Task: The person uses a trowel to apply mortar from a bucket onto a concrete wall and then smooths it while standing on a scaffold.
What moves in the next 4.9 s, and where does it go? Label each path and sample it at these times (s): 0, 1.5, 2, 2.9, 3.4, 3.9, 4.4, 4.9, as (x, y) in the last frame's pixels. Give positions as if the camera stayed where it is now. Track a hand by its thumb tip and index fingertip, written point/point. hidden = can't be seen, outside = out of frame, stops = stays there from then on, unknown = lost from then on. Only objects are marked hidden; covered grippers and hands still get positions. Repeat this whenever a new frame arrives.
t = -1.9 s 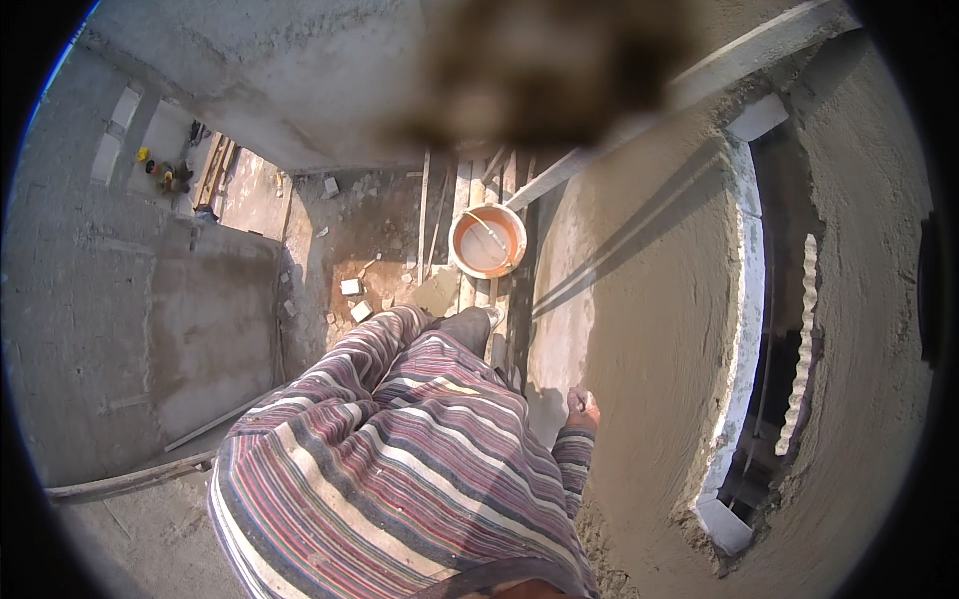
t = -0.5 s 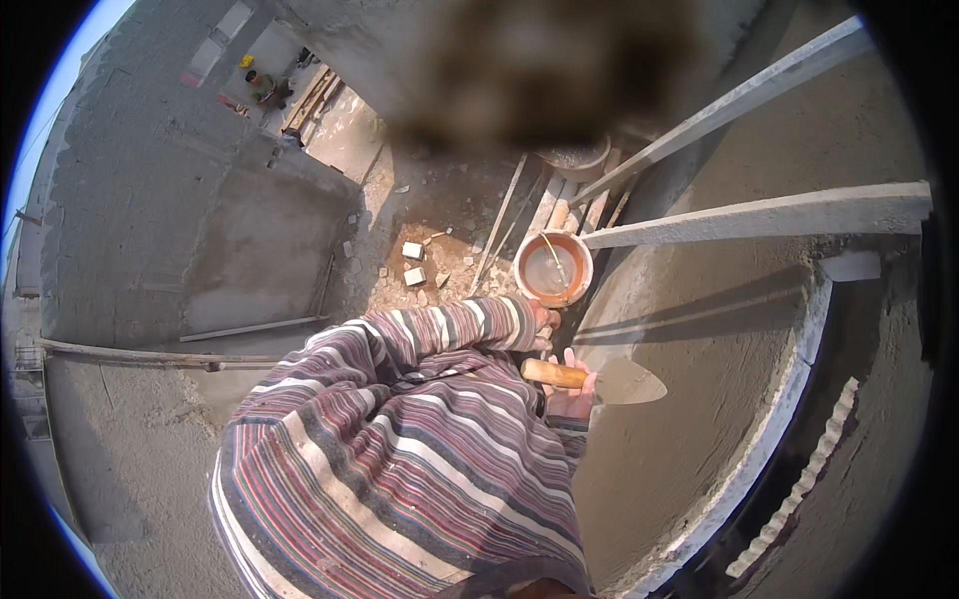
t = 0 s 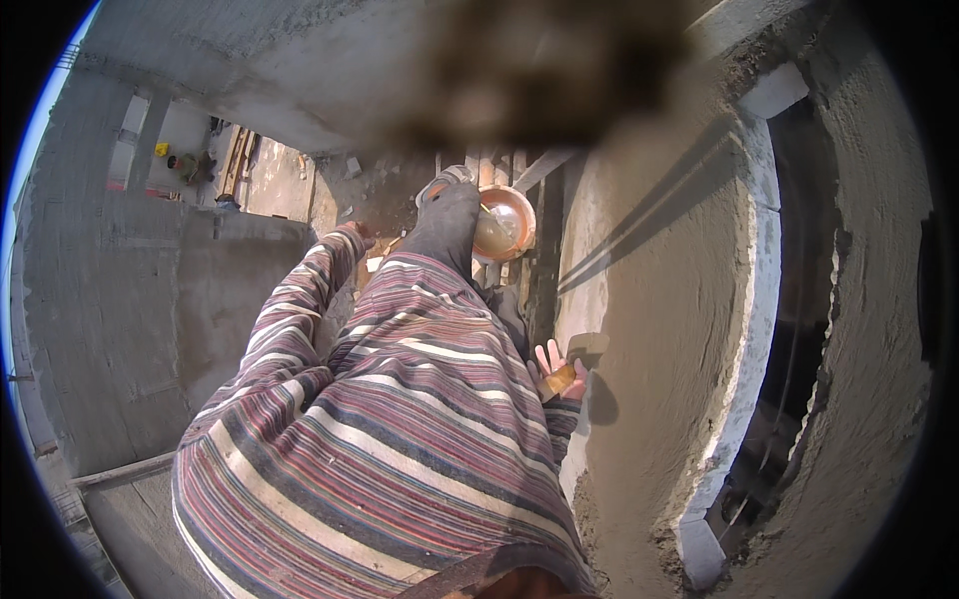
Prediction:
steel trowel with wooden handle: (575, 367) (599, 323) (589, 390) (559, 352) (489, 406) (554, 295) (554, 393) (532, 507)
orange bucket of mortar: hidden (472, 121) (480, 106) (477, 118) (532, 214) (549, 271) (546, 355) (527, 439)
left hand: (373, 244)/(366, 237) (435, 128)/(428, 140) (458, 99)/(457, 112) (449, 91)/(431, 90) (505, 177)/(492, 169) (563, 265)/(549, 256) (578, 358)/(557, 357) (566, 441)/(543, 436)
right hand: (579, 359)/(563, 361) (607, 300)/(602, 317) (587, 370)/(590, 377) (534, 352)/(532, 356) (467, 376)/(464, 381) (539, 287)/(528, 279) (556, 379)/(563, 363) (540, 496)/(547, 484)

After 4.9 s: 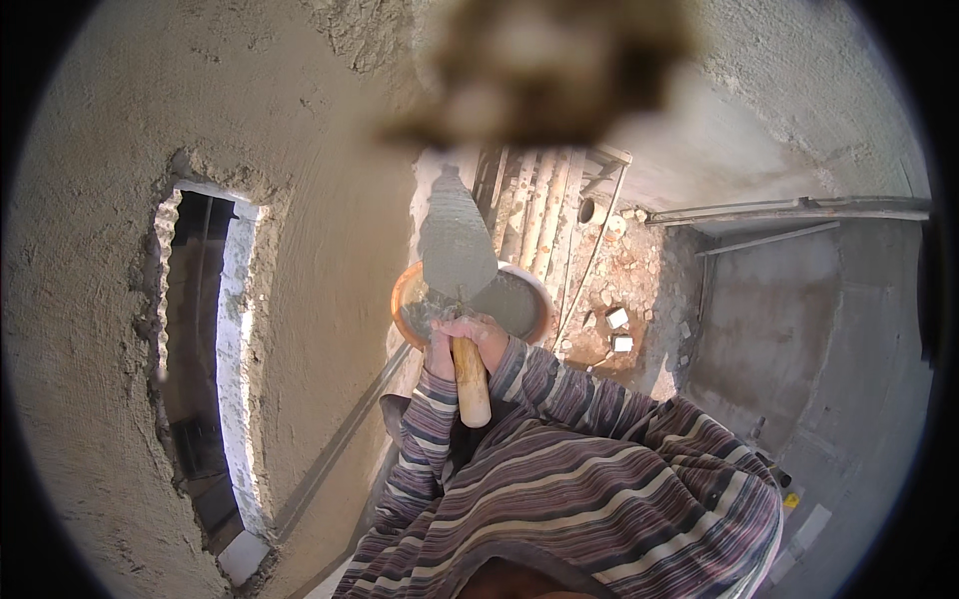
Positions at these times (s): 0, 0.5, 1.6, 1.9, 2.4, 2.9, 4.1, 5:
steel trowel with wooden handle: (458, 285) (488, 228) (599, 177) (696, 330) (605, 417) (604, 362) (707, 274) (659, 166)
orange bucket of mortar: (470, 311) (500, 272) (533, 177) (549, 162) (567, 140) (555, 143) (566, 140) (566, 140)
left hand: (419, 322)/(448, 324) (434, 253)/(466, 260) (507, 129)/(521, 163) (539, 123)/(537, 146) (559, 113)/(556, 131) (555, 106)/(542, 116) (672, 262)/(675, 258) (647, 161)/(642, 153)
right hand: (444, 320)/(435, 328) (467, 257)/(453, 270) (592, 187)/(573, 184) (685, 328)/(679, 331) (593, 409)/(582, 412) (581, 337)/(573, 344) (673, 246)/(688, 265) (673, 195)/(654, 179)

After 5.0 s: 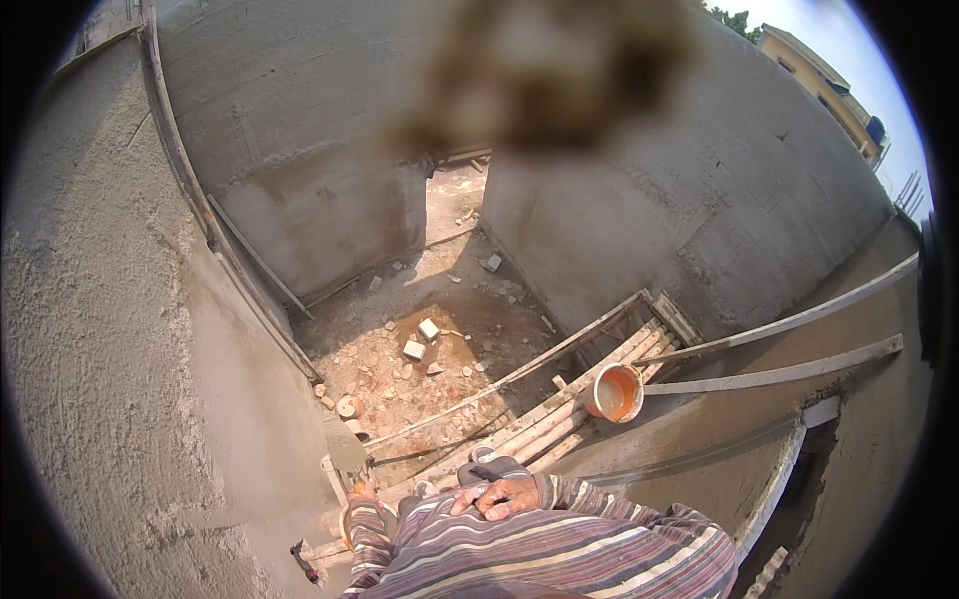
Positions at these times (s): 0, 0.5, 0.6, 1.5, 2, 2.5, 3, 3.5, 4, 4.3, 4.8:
steel trowel with wooden handle: (351, 461) (381, 522) (403, 550) (538, 569) (487, 559) (504, 518) (480, 520) (476, 532) (468, 521) (448, 542) (408, 532)
orange bucket of mortar: (374, 529) (374, 529) (374, 529) (374, 529) (374, 529) (374, 529) (376, 538) (379, 554) stops
left hand: (359, 476)/(353, 481) (391, 522)/(392, 532) (417, 546)/(422, 556) (553, 554)/(561, 558) (498, 546)/(506, 540) (502, 500)/(507, 496) (485, 501)/(492, 497) (475, 515)/(480, 511) (479, 504)/(484, 506) (464, 530)/(469, 536) (403, 514)/(407, 522)
right hand: (498, 506)/(480, 517) (524, 454)/(517, 433) (559, 416)/(551, 398) (477, 424)/(468, 419) (439, 522)/(435, 517) (412, 565)/(398, 556) (360, 527)/(359, 525) (372, 544)/(369, 534) (340, 543)/(326, 544) (415, 509)/(394, 506) (480, 490)/(456, 484)

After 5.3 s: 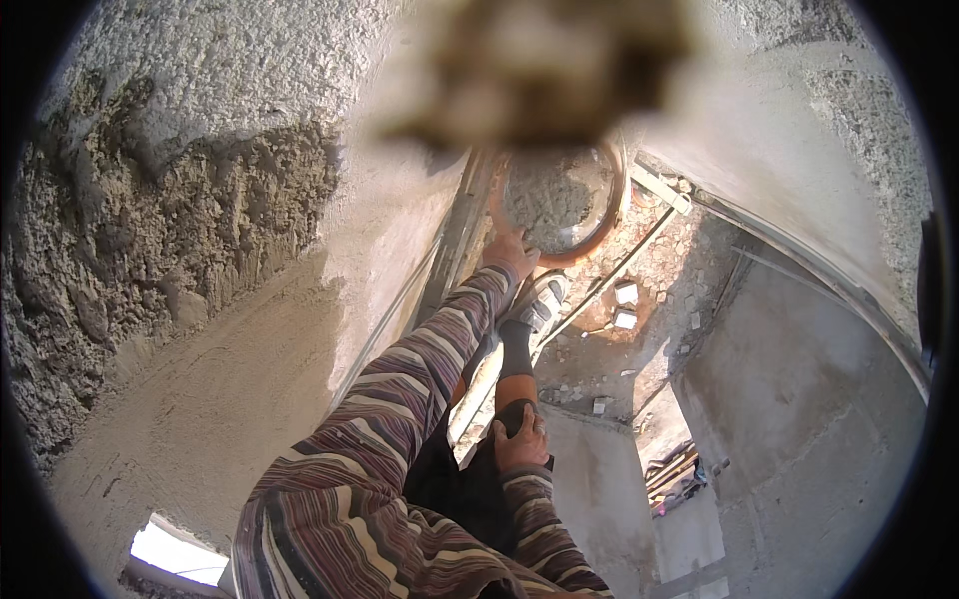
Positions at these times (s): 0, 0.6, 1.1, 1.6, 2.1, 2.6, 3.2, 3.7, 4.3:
steel trowel with wooden handle: (536, 222) (353, 250) (420, 243) (536, 219) (600, 289) (101, 233) (417, 217) (533, 226) (469, 204)
left hand: (535, 253)/(521, 232) (321, 298)/(324, 308) (394, 295)/(373, 281) (547, 243)/(540, 227) (546, 329)/(545, 299) (98, 293)/(113, 301) (516, 214)/(510, 204) (532, 244)/(517, 236) (429, 229)/(432, 243)
right hand: (501, 428)/(533, 408) (515, 410)/(544, 389) (510, 419)/(539, 400) (510, 427)/(537, 411) (509, 421)/(537, 405) (511, 418)/(540, 397) (506, 428)/(535, 410) (511, 426)/(539, 408) (534, 412)/(561, 392)

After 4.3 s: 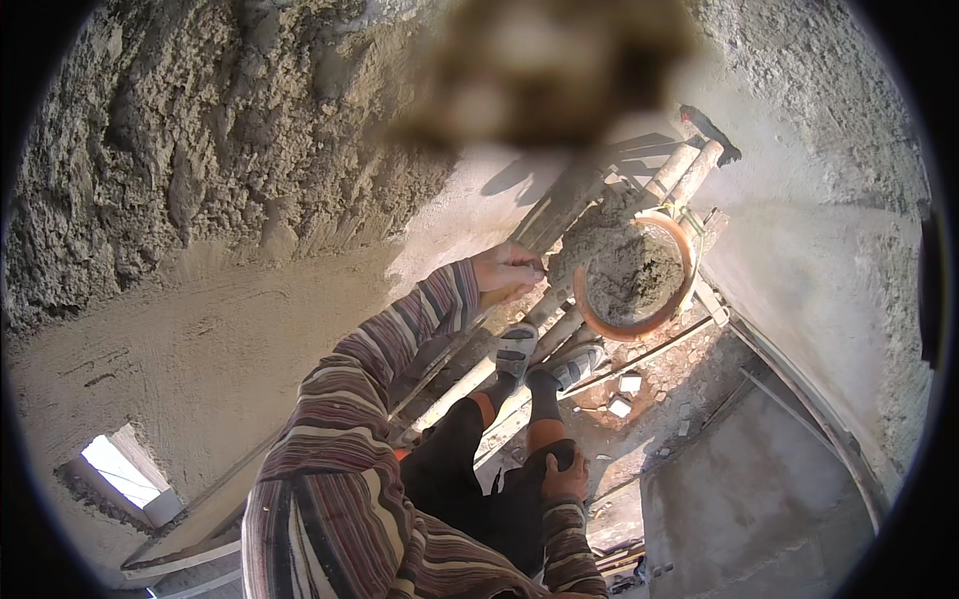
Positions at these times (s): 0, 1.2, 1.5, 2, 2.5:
steel trowel with wooden handle: (581, 258) hidden hidden (412, 266) (655, 292)
left hand: (540, 267)/(535, 280) (499, 184)/(490, 190) (472, 216)/(464, 223) (414, 305)/(403, 303) (575, 295)/(564, 297)
right hand: (550, 456)/(578, 445) (559, 476)/(585, 457) (560, 473)/(586, 454) (543, 468)/(568, 451) (539, 457)/(567, 444)

